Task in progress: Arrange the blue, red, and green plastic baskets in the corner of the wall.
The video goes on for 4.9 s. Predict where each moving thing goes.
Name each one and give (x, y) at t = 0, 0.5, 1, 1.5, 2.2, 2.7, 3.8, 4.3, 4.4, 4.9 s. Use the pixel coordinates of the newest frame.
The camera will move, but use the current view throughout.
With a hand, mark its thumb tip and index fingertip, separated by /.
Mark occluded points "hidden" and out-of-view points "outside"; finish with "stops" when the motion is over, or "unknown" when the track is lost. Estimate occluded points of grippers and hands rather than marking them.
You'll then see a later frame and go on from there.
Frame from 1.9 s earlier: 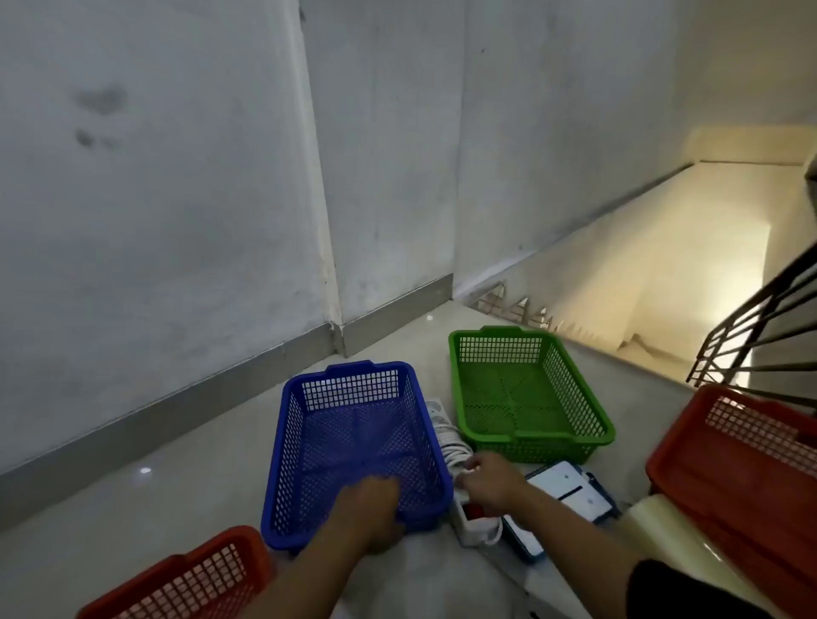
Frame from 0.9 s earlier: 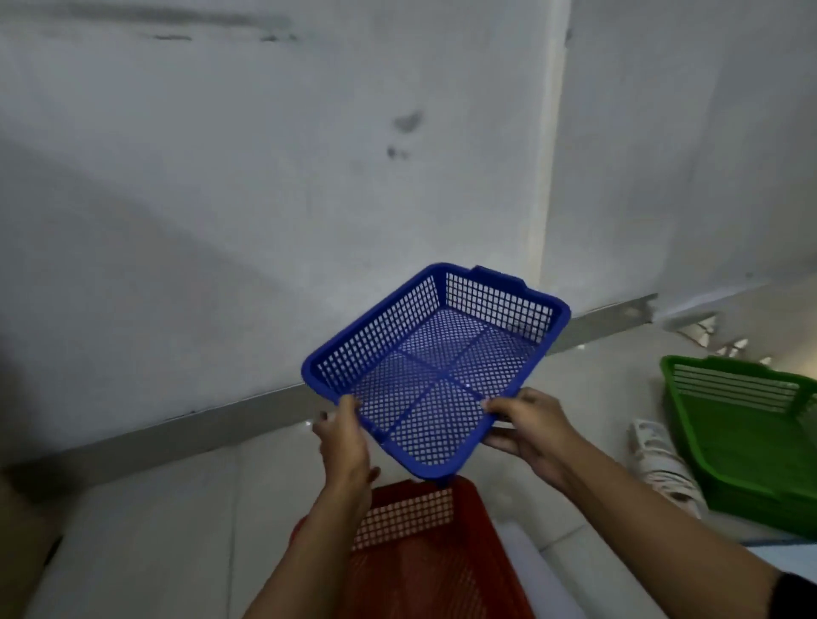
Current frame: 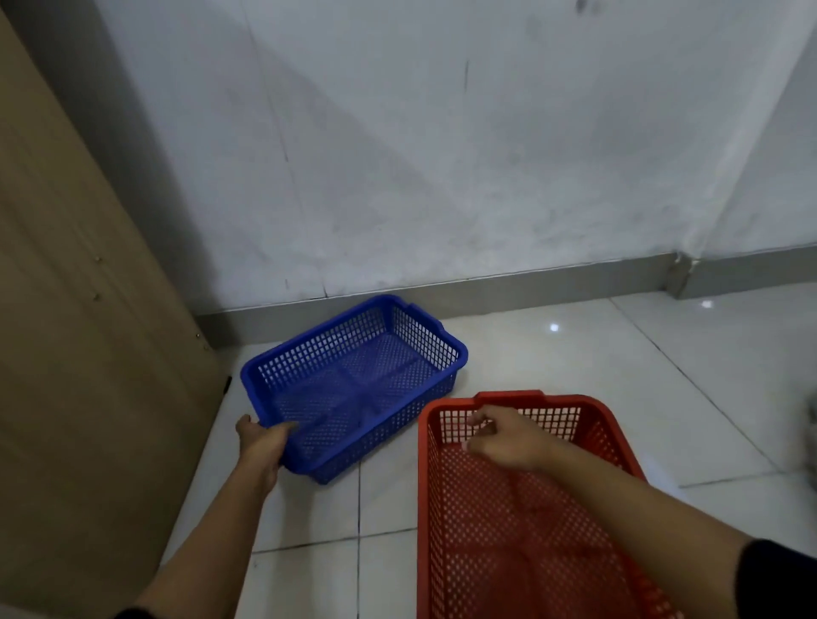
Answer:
red plastic basket: (530, 523) (562, 547) (575, 437) (606, 344) (594, 382) stops
green plastic basket: outside outside outside outside outside outside outside (614, 282) (583, 283) (553, 313)
left hand: (297, 426)/(252, 414) (458, 459)/(418, 466) (419, 384)/(438, 393) (463, 398)/(454, 380) (571, 390)/(573, 368) outside outside (624, 341)/(620, 337) (614, 342)/(600, 343) (615, 342)/(617, 351)
right hand: (460, 446)/(463, 420) (616, 472)/(652, 437) (691, 446)/(671, 436) (622, 372)/(626, 372) (655, 371)/(685, 342) outside outside (756, 366)/(728, 316) (698, 388)/(678, 352) (660, 399)/(648, 338)

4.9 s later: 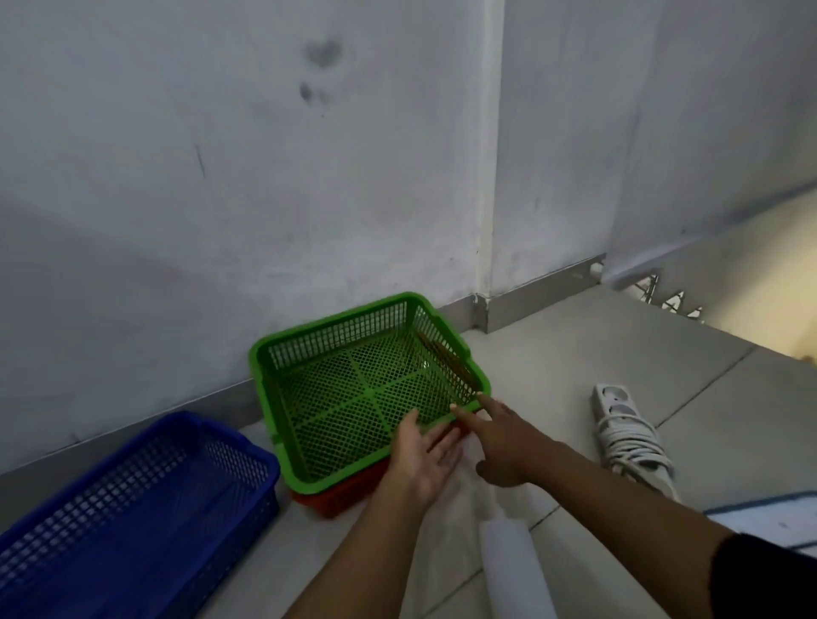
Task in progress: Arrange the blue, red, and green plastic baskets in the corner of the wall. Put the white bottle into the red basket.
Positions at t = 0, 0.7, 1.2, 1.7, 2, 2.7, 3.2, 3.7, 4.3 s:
green plastic basket: (364, 389) (364, 415) stops
red plastic basket: outside outside outside outside (630, 354) (73, 535) (100, 582) (101, 573) (101, 573)
white pump bottle: (514, 568) (514, 568) (514, 568) (514, 568) (514, 568) (514, 568) (514, 568) (511, 600) (267, 485)
left hand: (418, 413)/(428, 416) (774, 450)/(739, 405) outside (814, 457)/(779, 349) (531, 407)/(529, 346) (139, 581)/(116, 600) (201, 600)/(170, 576) (456, 601)/(438, 559) (280, 554)/(225, 514)
right hand: (472, 459)/(450, 396) outside/(799, 417) outside outside (781, 394)/(750, 388) (305, 545)/(246, 498) (334, 568)/(298, 517) (479, 614)/(522, 515) (248, 530)/(290, 476)

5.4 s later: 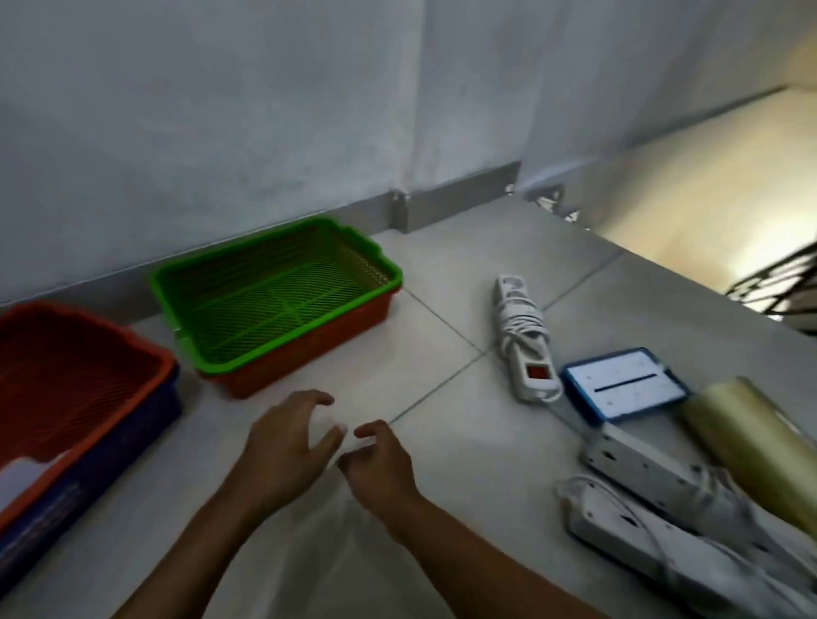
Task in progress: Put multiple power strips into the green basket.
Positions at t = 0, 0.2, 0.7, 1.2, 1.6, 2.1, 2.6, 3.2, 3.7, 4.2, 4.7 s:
white power strip with coiled cord: (525, 337) (525, 337) (516, 320) (517, 349) (357, 276) (269, 304) (289, 328) stops
white power strip: (696, 495) (696, 495) (696, 495) (696, 495) (696, 495) (696, 495) (696, 495) (696, 495) (721, 493) (674, 436) (504, 280)
left hand: (343, 422)/(334, 393) (436, 428)/(425, 396) (433, 377)/(425, 350) (400, 398)/(390, 383) (311, 363)/(300, 346) (244, 364)/(235, 335) (242, 378)/(240, 363) (383, 336)/(372, 305) (643, 445)/(627, 411) (629, 448)/(623, 380) (502, 302)/(471, 258)
right hand: (337, 455)/(349, 433) (463, 423)/(477, 412) (498, 374)/(543, 351) (476, 383)/(502, 383) (355, 361)/(374, 321) (324, 288)/(307, 254) (330, 306)/(330, 304) (500, 336)/(459, 315) (676, 499)/(643, 430) (655, 454)/(630, 392) (524, 304)/(482, 241)

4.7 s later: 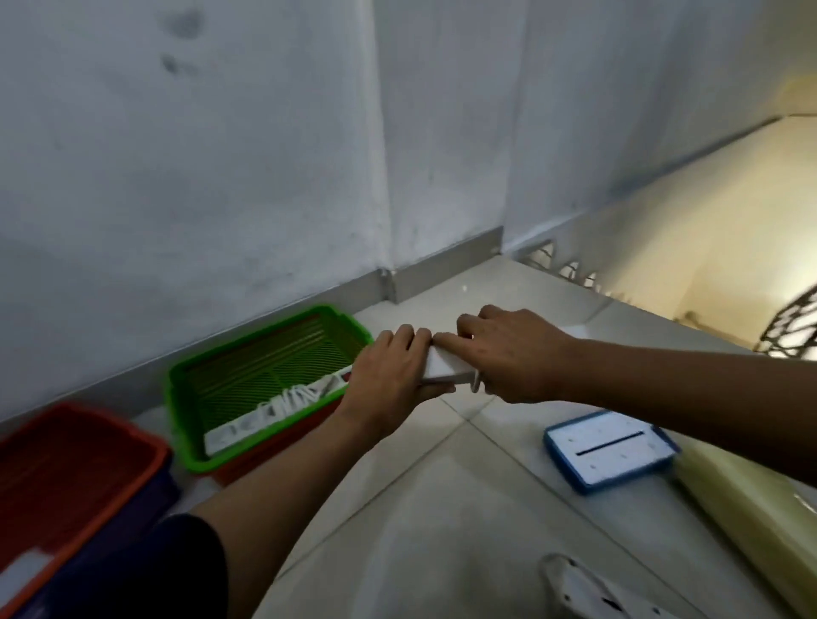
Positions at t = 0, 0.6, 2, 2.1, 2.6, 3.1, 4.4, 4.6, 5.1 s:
white power strip: (449, 364) (259, 350) (274, 389) stops
long white power strip: (600, 597) (600, 597) (600, 597) (600, 597) outside (575, 477) (270, 342) (264, 350) (262, 353)
left hand: (457, 382)/(428, 341) (233, 400)/(219, 379) (549, 396)/(516, 351) (581, 463)/(552, 398) outside/(612, 577) (548, 506)/(523, 452) (241, 363)/(223, 339) (244, 370)/(233, 348) (334, 343)/(314, 325)
right hand: (477, 382)/(432, 329) (266, 367)/(236, 344) (543, 381)/(535, 346) (580, 435)/(573, 396) outside/(653, 598) (615, 522)/(582, 444) (305, 391)/(314, 363) (307, 384)/(319, 370) (395, 361)/(395, 337)

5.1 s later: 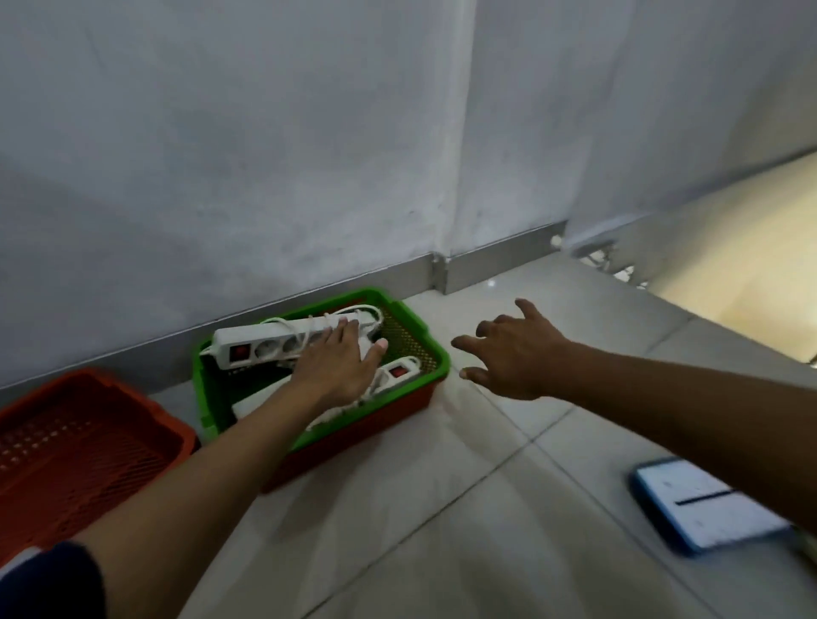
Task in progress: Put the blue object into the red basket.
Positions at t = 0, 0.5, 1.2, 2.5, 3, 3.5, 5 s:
blue and white rectangular lamp: (712, 503) (712, 503) (667, 535) (194, 453) (59, 487) (7, 490) hidden
left hand: (384, 338)/(356, 313) (676, 429)/(621, 383) (666, 605)/(614, 489) (78, 405)/(129, 419) outside outside (580, 314)/(520, 301)
right hand: (456, 366)/(453, 336) (727, 502)/(702, 445) (682, 594)/(650, 574) (250, 463)/(233, 361) (131, 477)/(75, 431) (77, 474)/(31, 428) (609, 393)/(573, 342)

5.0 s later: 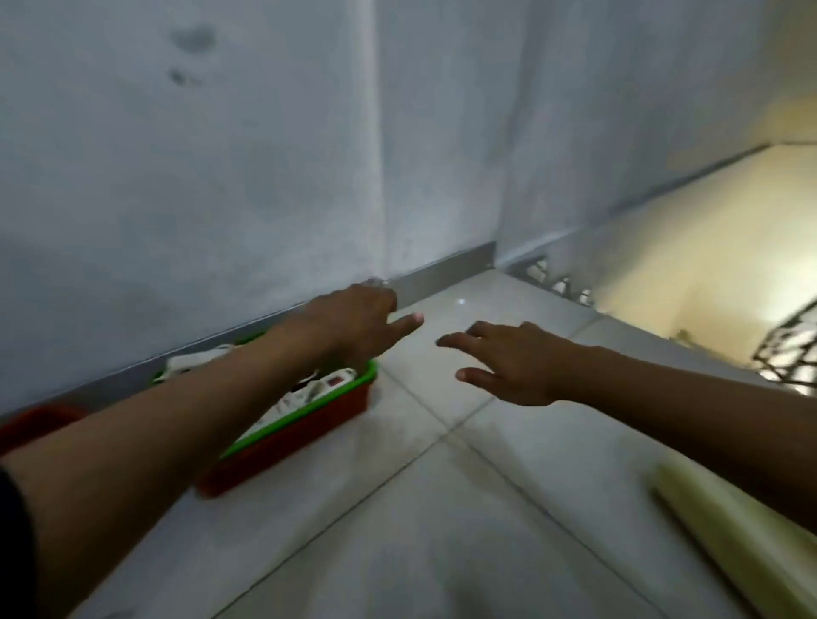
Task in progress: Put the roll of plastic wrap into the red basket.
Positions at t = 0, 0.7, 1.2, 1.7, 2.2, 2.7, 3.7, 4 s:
yellowish roll of plastic wrap: (747, 536) (786, 584) (713, 509) (467, 347) (39, 449) outside outside outside
left hand: (423, 313)/(395, 309) (652, 477)/(606, 470) (618, 441)/(588, 453) (478, 321)/(446, 291) outside outside outside/(26, 454) (357, 379)/(362, 397)
right hand: (453, 370)/(435, 336) (706, 563)/(707, 446) (636, 495)/(646, 388) (428, 356)/(464, 190) (116, 478)/(121, 369) outside (142, 522)/(134, 465) (345, 516)/(337, 471)

